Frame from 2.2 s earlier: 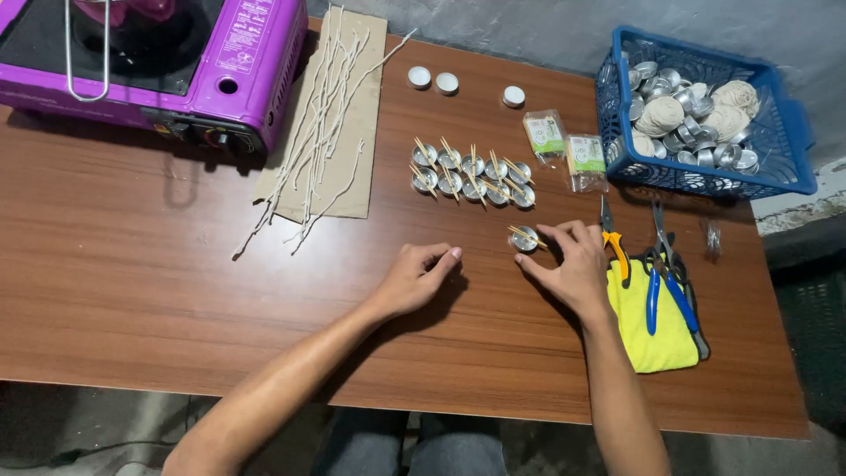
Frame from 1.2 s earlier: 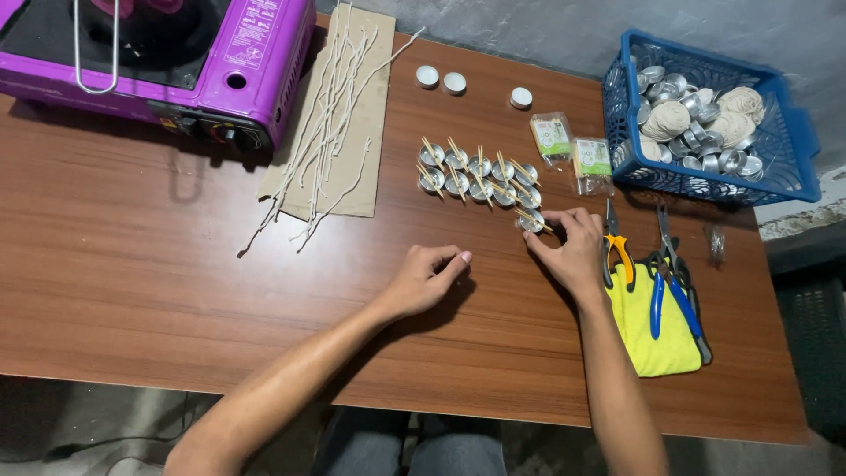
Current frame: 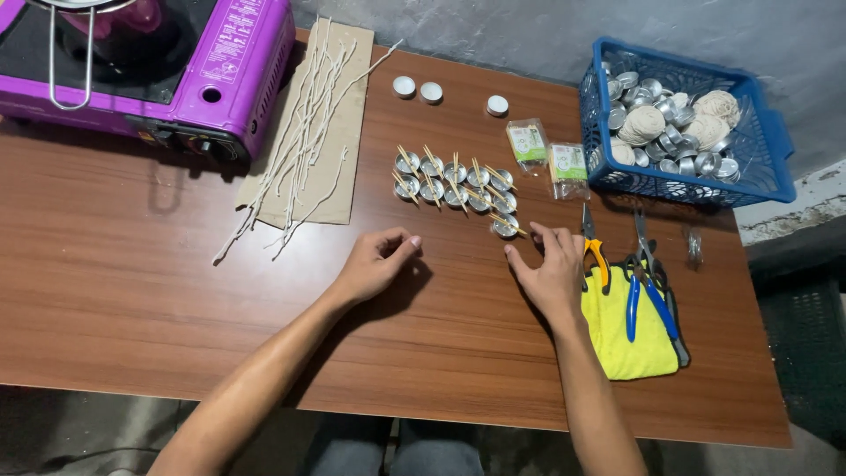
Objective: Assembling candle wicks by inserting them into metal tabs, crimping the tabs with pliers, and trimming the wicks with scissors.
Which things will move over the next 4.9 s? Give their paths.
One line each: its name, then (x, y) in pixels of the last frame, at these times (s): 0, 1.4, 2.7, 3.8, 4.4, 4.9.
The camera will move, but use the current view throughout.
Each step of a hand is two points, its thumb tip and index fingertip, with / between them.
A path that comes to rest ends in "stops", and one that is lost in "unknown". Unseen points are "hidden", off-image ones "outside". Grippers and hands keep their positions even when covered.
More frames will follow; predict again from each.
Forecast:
black-handled scissors: (648, 260) (648, 260) (648, 260) (628, 326) (631, 322) (622, 338)
coil of thin wire: (693, 246) (693, 246) (688, 252) (682, 232) stops
left hand: (418, 238)/(419, 257) (414, 239)/(417, 257) (415, 242)/(418, 262) (414, 241)/(415, 263) (374, 210)/(373, 220) (318, 203)/(320, 198)
right hand: (509, 251)/(532, 228) outside (681, 248)/(687, 246) (659, 348)/(670, 352) (626, 348)/(657, 354) (616, 377)/(607, 361)

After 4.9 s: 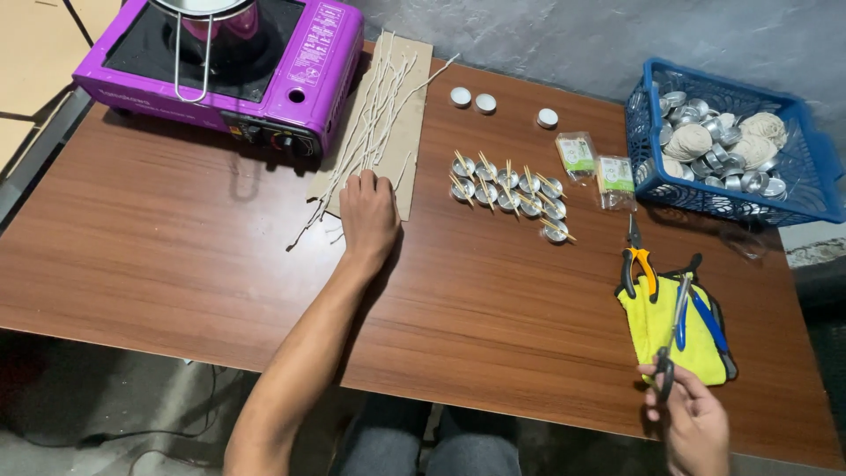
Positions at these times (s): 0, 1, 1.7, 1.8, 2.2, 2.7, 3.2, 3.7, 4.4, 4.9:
black-handled scissors: (670, 344) (526, 307) (526, 302) (527, 303) (524, 301) (524, 302) (538, 307) (727, 309) (713, 280) (713, 280)
length of white wick string: (379, 200) (476, 259) (477, 263) (478, 263) (476, 267) (473, 270) (457, 241) (359, 198) (361, 199) (365, 190)
left hand: (379, 199)/(382, 195) (485, 264)/(471, 269) (486, 270)/(476, 271) (488, 271)/(478, 272) (486, 275)/(480, 276) (483, 281)/(479, 279) (468, 248)/(463, 245) (367, 179)/(362, 185) (409, 199)/(399, 196) (408, 199)/(398, 199)
right hand: (664, 383)/(653, 367) (519, 326)/(509, 343) (517, 321)/(509, 339) (517, 321)/(509, 339) (515, 319)/(508, 341) (514, 312)/(501, 340) (529, 323)/(515, 344) (718, 328)/(736, 335) (693, 273)/(691, 269) (588, 190)/(581, 179)

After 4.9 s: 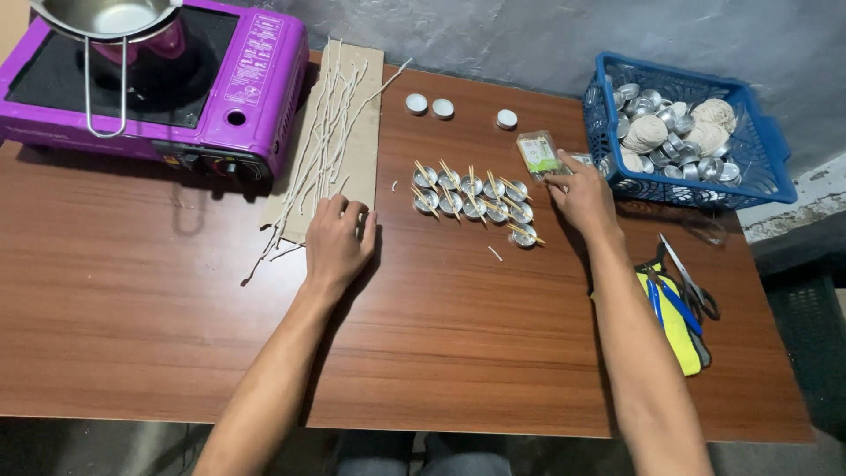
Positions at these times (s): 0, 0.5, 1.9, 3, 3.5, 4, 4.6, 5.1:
pair of wooden toothpicks: hidden hidden (567, 192) (480, 282) (477, 274) (477, 273) (469, 262) (473, 264)
clear toothpick packet with green label: (538, 155) (543, 170) stops
left hand: (372, 215)/(362, 216) (376, 216)/(366, 216) (368, 216)/(364, 215) (460, 285)/(467, 282) (458, 277)/(461, 274) (458, 274)/(463, 272) (450, 265)/(453, 265) (452, 266)/(455, 267)
right hand: (556, 188)/(548, 178) (561, 192)/(558, 184) (573, 196)/(577, 197) (497, 282)/(500, 285) (489, 278)/(484, 275) (491, 278)/(487, 276) (499, 262)/(506, 257) (509, 261)/(507, 261)

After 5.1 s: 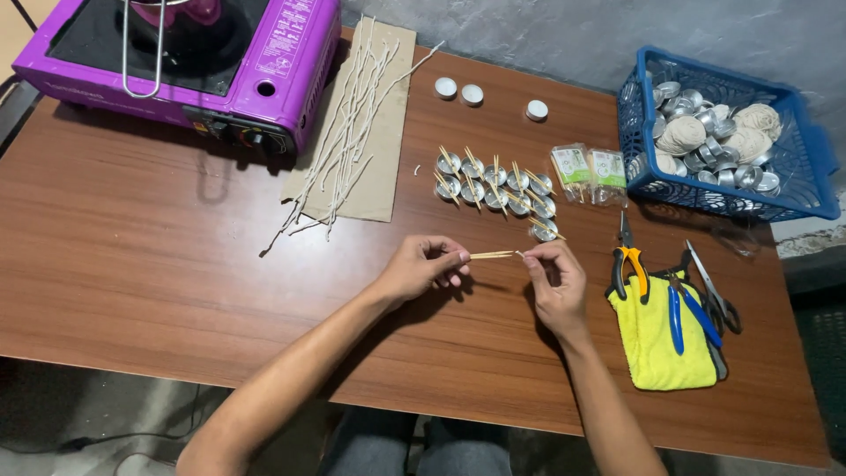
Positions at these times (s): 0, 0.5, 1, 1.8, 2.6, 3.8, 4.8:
short white wick piece: (521, 254) (509, 263) (500, 264) (491, 271) (492, 275) stops
pair of wooden toothpicks: (490, 255) (491, 262) (491, 262) (484, 269) (486, 272) (491, 276) (488, 279)
left hand: (468, 256)/(471, 257) (473, 265)/(476, 263) (473, 264)/(475, 264) (466, 267)/(468, 270) (473, 272)/(476, 272) (469, 281)/(480, 271) (467, 285)/(467, 280)
right hand: (527, 255)/(524, 256) (509, 263)/(509, 263) (498, 264)/(497, 264) (494, 274)/(490, 270) (502, 273)/(495, 273) (503, 277)/(496, 272) (497, 279)/(491, 277)

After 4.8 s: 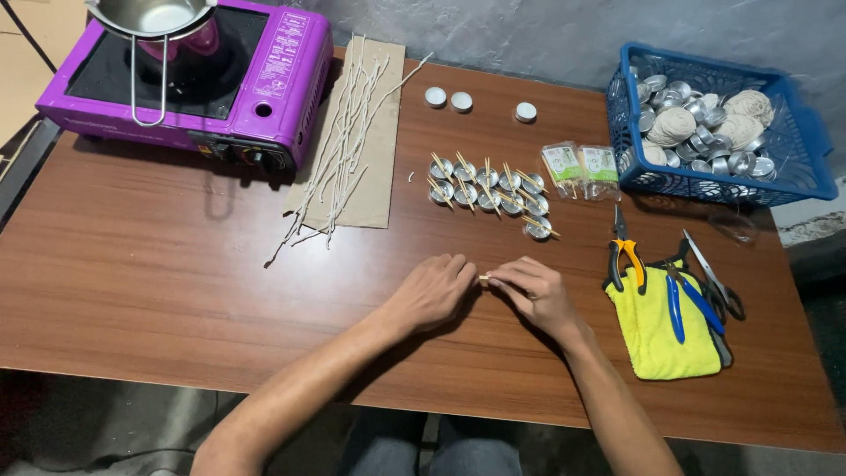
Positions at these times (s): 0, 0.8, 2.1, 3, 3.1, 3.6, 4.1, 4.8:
coil of thin wire: (735, 227) (735, 227) (735, 227) (723, 225) (709, 252) (660, 277) stops
pair of wooden toothpicks: (482, 279) (483, 284) (486, 279) (482, 262) (490, 265) (498, 279) (495, 284) (495, 288)
left hand: (462, 285)/(463, 281) (469, 294)/(466, 287) (474, 288)/(468, 291) (462, 275)/(458, 280) (468, 279)/(465, 283) (481, 292)/(477, 295) stops
right hand: (491, 278)/(485, 276) (489, 284)/(484, 280) (490, 282)/(485, 274) (685, 227)/(680, 222) (642, 250)/(643, 241) (514, 296)/(527, 273) (498, 299)/(499, 278) (503, 295)/(498, 282)

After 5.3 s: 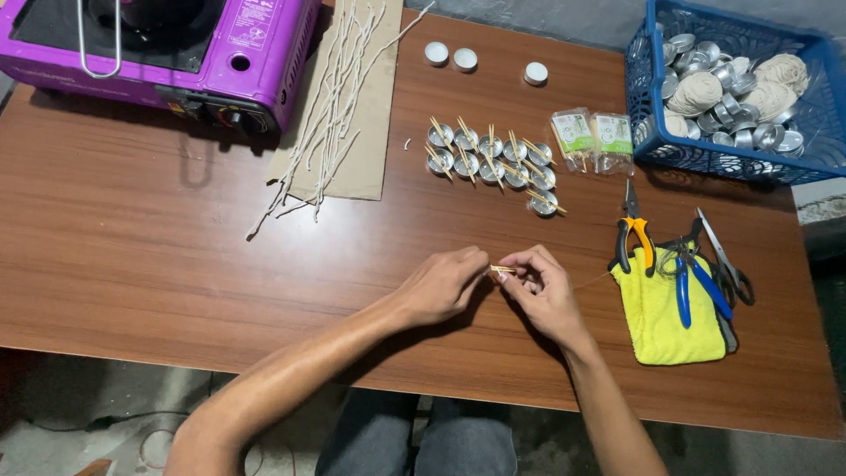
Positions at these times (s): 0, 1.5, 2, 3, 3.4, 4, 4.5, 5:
coil of thin wire: (675, 260) (676, 272) stops
right hand: (502, 275)/(502, 262) (505, 264)/(500, 256) (507, 271)/(497, 266) (502, 276)/(497, 269) (503, 276)/(496, 272) (502, 278)/(501, 274) (512, 279)/(502, 266) (510, 286)/(506, 282)

